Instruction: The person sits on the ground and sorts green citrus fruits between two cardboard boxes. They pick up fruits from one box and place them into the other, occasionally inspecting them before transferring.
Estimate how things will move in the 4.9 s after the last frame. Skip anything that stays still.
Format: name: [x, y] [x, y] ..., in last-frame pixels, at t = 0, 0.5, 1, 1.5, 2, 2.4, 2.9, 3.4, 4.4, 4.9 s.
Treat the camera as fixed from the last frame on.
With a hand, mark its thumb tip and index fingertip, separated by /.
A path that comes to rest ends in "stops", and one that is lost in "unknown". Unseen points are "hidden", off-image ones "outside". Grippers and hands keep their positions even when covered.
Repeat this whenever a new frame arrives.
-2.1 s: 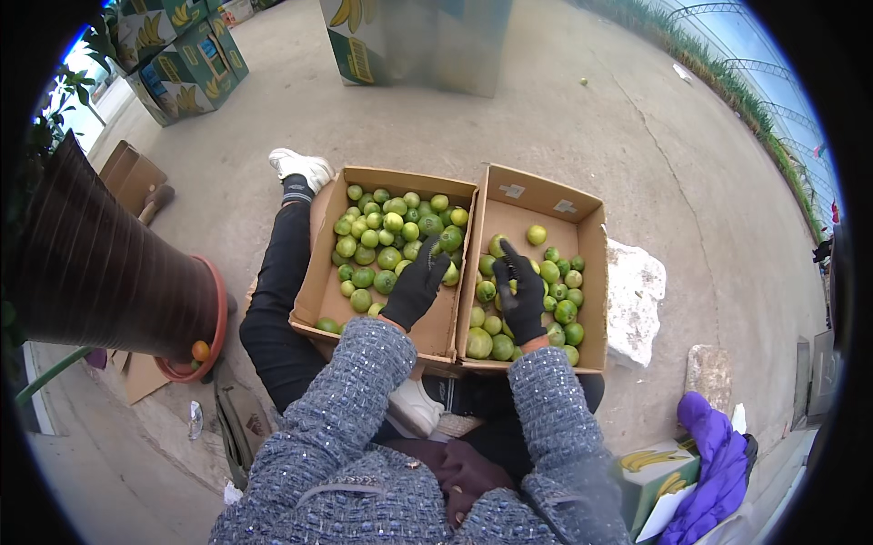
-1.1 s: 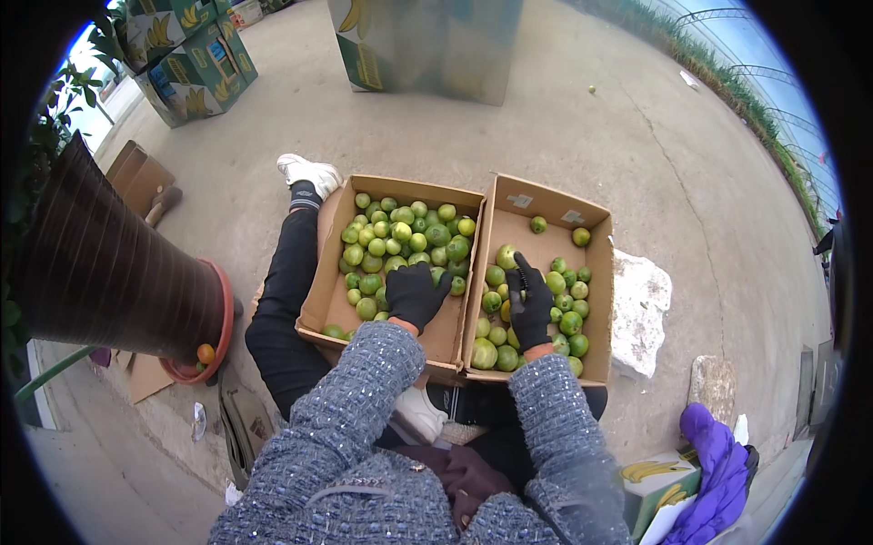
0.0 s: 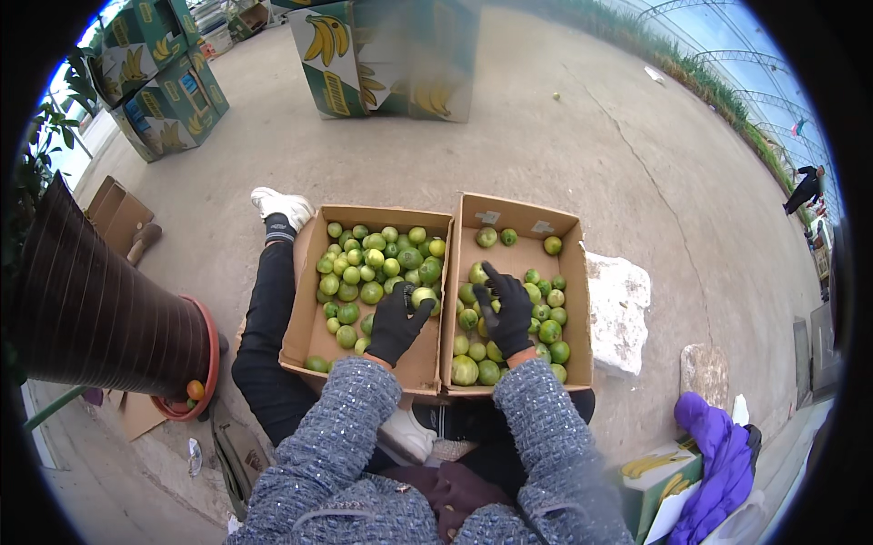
pale green citrus fruit: [424, 300] [524, 279] hidden hidden hidden hidden hidden hidden hidden hidden
large green citrus fruit: hidden hidden [427, 304] [477, 284] [493, 241] [493, 241] [493, 241] [493, 241] hidden hidden
small green citrus fruit: hidden hidden hidden hidden hidden [435, 317] [525, 281] [481, 235] stops
small pale green citrus fruit: hidden hidden hidden hidden hidden [417, 383] [417, 383] [428, 321] [497, 260] hidden
left hand: [429, 305]/[416, 290] [408, 304]/[395, 289] [438, 307]/[424, 298] [421, 298]/[411, 289] [390, 346]/[379, 331] [439, 318]/[439, 312] [425, 366]/[401, 363] [431, 316]/[428, 316] [412, 298]/[413, 305] [409, 327]/[403, 321]
right hand: [474, 294]/[483, 266] [522, 275]/[521, 269] [452, 313]/[464, 275] [460, 294]/[477, 272] [498, 285]/[507, 271] [437, 334]/[435, 298] [517, 281]/[526, 273] [482, 293]/[496, 267] [494, 267]/[511, 256] [459, 342]/[460, 318]

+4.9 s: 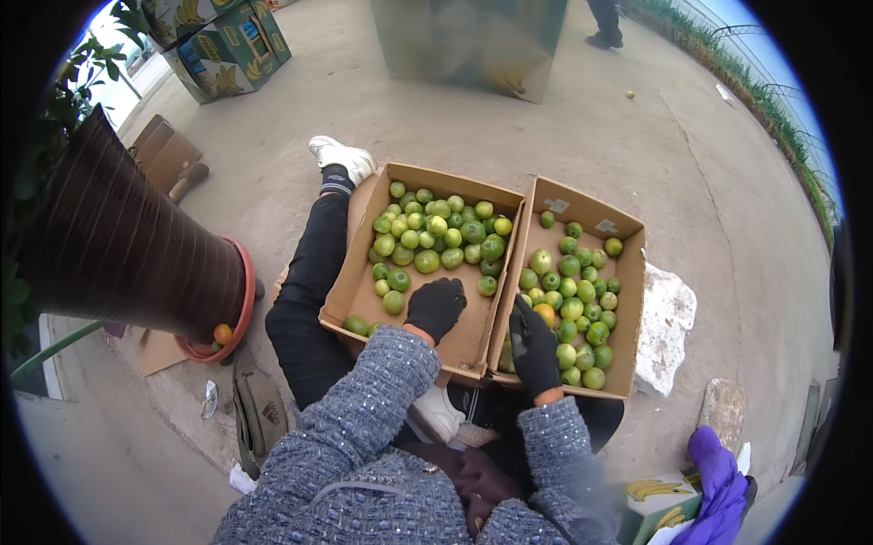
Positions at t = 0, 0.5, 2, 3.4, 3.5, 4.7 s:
green citrus fruit: [398, 281] [411, 278] [474, 306] hidden hidden hidden
left hand: [459, 301]/[454, 294] [423, 283]/[402, 279] [479, 317]/[470, 298] [499, 318]/[487, 291] [480, 307]/[477, 285] [501, 338]/[505, 323]
right hand: [510, 327]/[515, 302] [510, 329]/[516, 296] [479, 341]/[496, 293] [503, 321]/[504, 284] [486, 337]/[487, 298] [638, 385]/[651, 371]

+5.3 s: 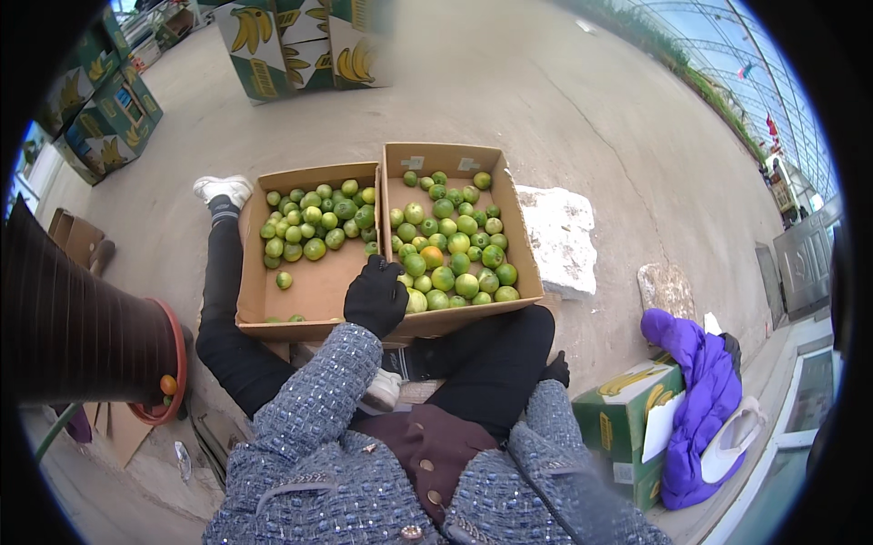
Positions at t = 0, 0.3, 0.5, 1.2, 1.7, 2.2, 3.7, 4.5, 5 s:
flat cardboard sheet: hidden hidden hidden hidden [434, 378] [434, 378] [520, 346] [542, 265] [558, 257]
left hand: [401, 286]/[400, 273] [415, 287]/[419, 276] [443, 319]/[423, 301] [461, 314]/[441, 295] [463, 317]/[438, 305] [453, 314]/[422, 304] [484, 305]/[470, 301] [474, 332]/[465, 326] [467, 345]/[457, 338]
right hand: [541, 361]/[562, 356] [549, 366]/[570, 365] [550, 345]/[571, 344] [393, 341]/[415, 330] [363, 374]/[384, 368] [623, 337]/[612, 344] [566, 317]/[578, 312] [573, 281]/[586, 288] [580, 274]/[587, 282]

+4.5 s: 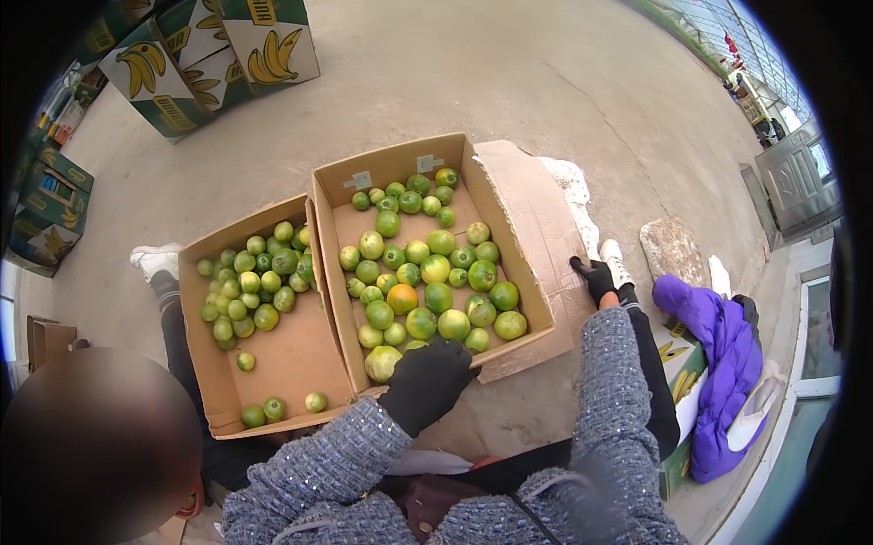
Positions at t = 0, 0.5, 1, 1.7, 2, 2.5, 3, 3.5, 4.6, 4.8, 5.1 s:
cardboard box with white tape patches: [426, 262] [432, 273] [425, 269] [430, 272] [426, 276] [427, 275] [418, 285] [425, 304] [422, 300] [430, 303] [437, 299]
flat cardboard sheet: [532, 259] [550, 248] [535, 234] [544, 235] [541, 244] [549, 241] [537, 288] stops
left hand: [470, 377]/[457, 371] [465, 389]/[451, 384] [473, 386]/[452, 381] [477, 392]/[458, 384] [468, 395]/[449, 388] [431, 312]/[399, 261] [323, 212]/[326, 179] [325, 229]/[334, 195] [383, 352]/[348, 293] [377, 350]/[343, 291] [375, 355]/[341, 297]
right hand: [568, 260]/[582, 260] [574, 249]/[582, 253] [584, 270]/[589, 273] [584, 247]/[597, 256] [575, 266]/[590, 282] [575, 258]/[597, 275] [491, 203]/[483, 181] [495, 223]/[491, 223] [509, 283]/[544, 243] [495, 278]/[539, 245] [487, 278]/[534, 250]

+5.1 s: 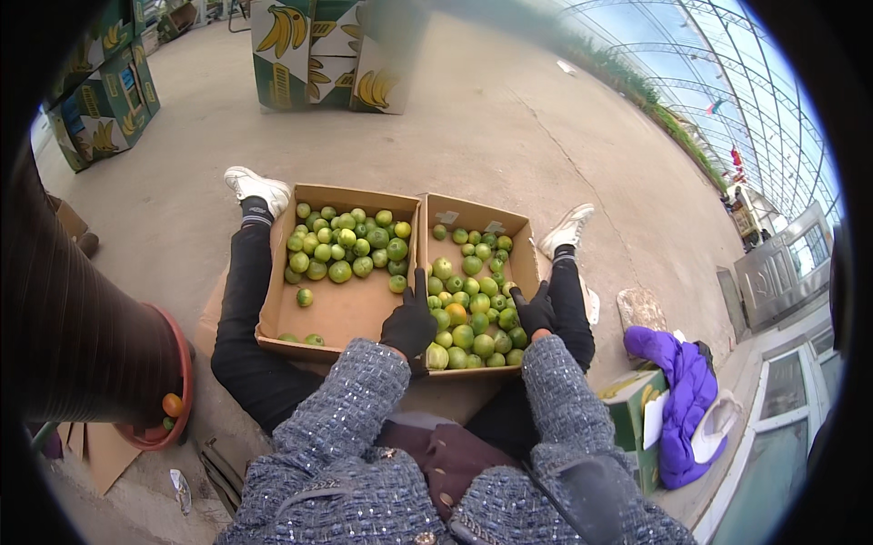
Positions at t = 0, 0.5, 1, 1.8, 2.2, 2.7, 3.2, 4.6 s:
left hand: [424, 319]/[411, 266] [430, 306]/[400, 262] [381, 285]/[366, 271] [375, 301]/[362, 283] [348, 266]/[341, 230] [365, 311]/[347, 307] [378, 302]/[362, 287] [409, 379]/[409, 372]
right hand: [508, 289]/[542, 277] [505, 294]/[537, 279] [482, 323]/[471, 294] [443, 318]/[440, 302] [439, 324]/[439, 302] [439, 328]/[439, 302] [441, 324]/[439, 298] [456, 384]/[452, 376]

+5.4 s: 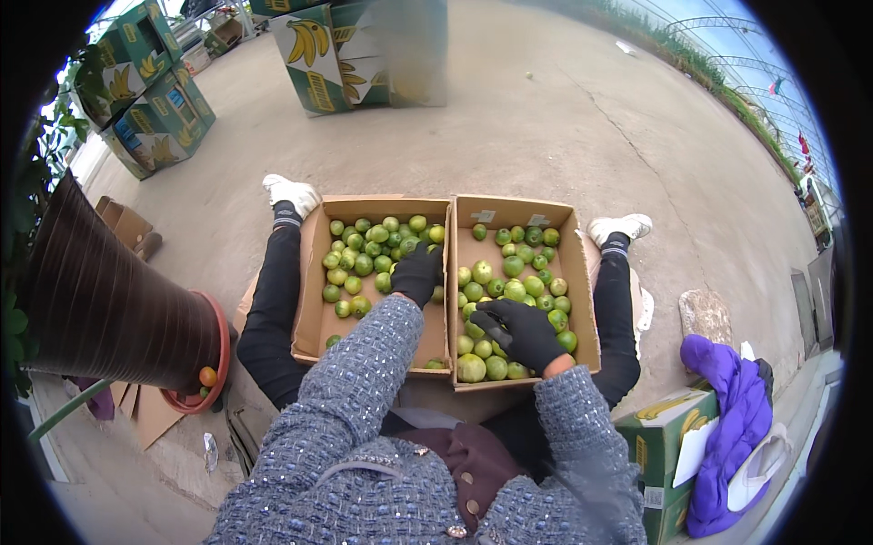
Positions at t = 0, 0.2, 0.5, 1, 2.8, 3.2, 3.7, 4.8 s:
glossy green citrus fruit: hidden [415, 276] [463, 290] [498, 290] hidden hidden hidden hidden
green citrus fruit: hidden hidden hidden hidden [446, 301] [506, 277] hidden hidden
light green citrus fruit: hidden hidden hidden hidden hidden hidden [418, 285] [468, 244]
left hand: [437, 275]/[439, 256] [423, 271]/[424, 264] [438, 282]/[437, 264] [399, 243]/[383, 223] [446, 312]/[449, 272] [429, 320]/[425, 295] [429, 288]/[424, 287] [430, 289]/[414, 268]
right hand: [479, 322]/[481, 310] [459, 304]/[464, 268] [455, 304]/[469, 273] [491, 293]/[504, 277] [442, 329]/[441, 295] [492, 286]/[510, 265] [506, 280]/[522, 261] [463, 310]/[474, 274]

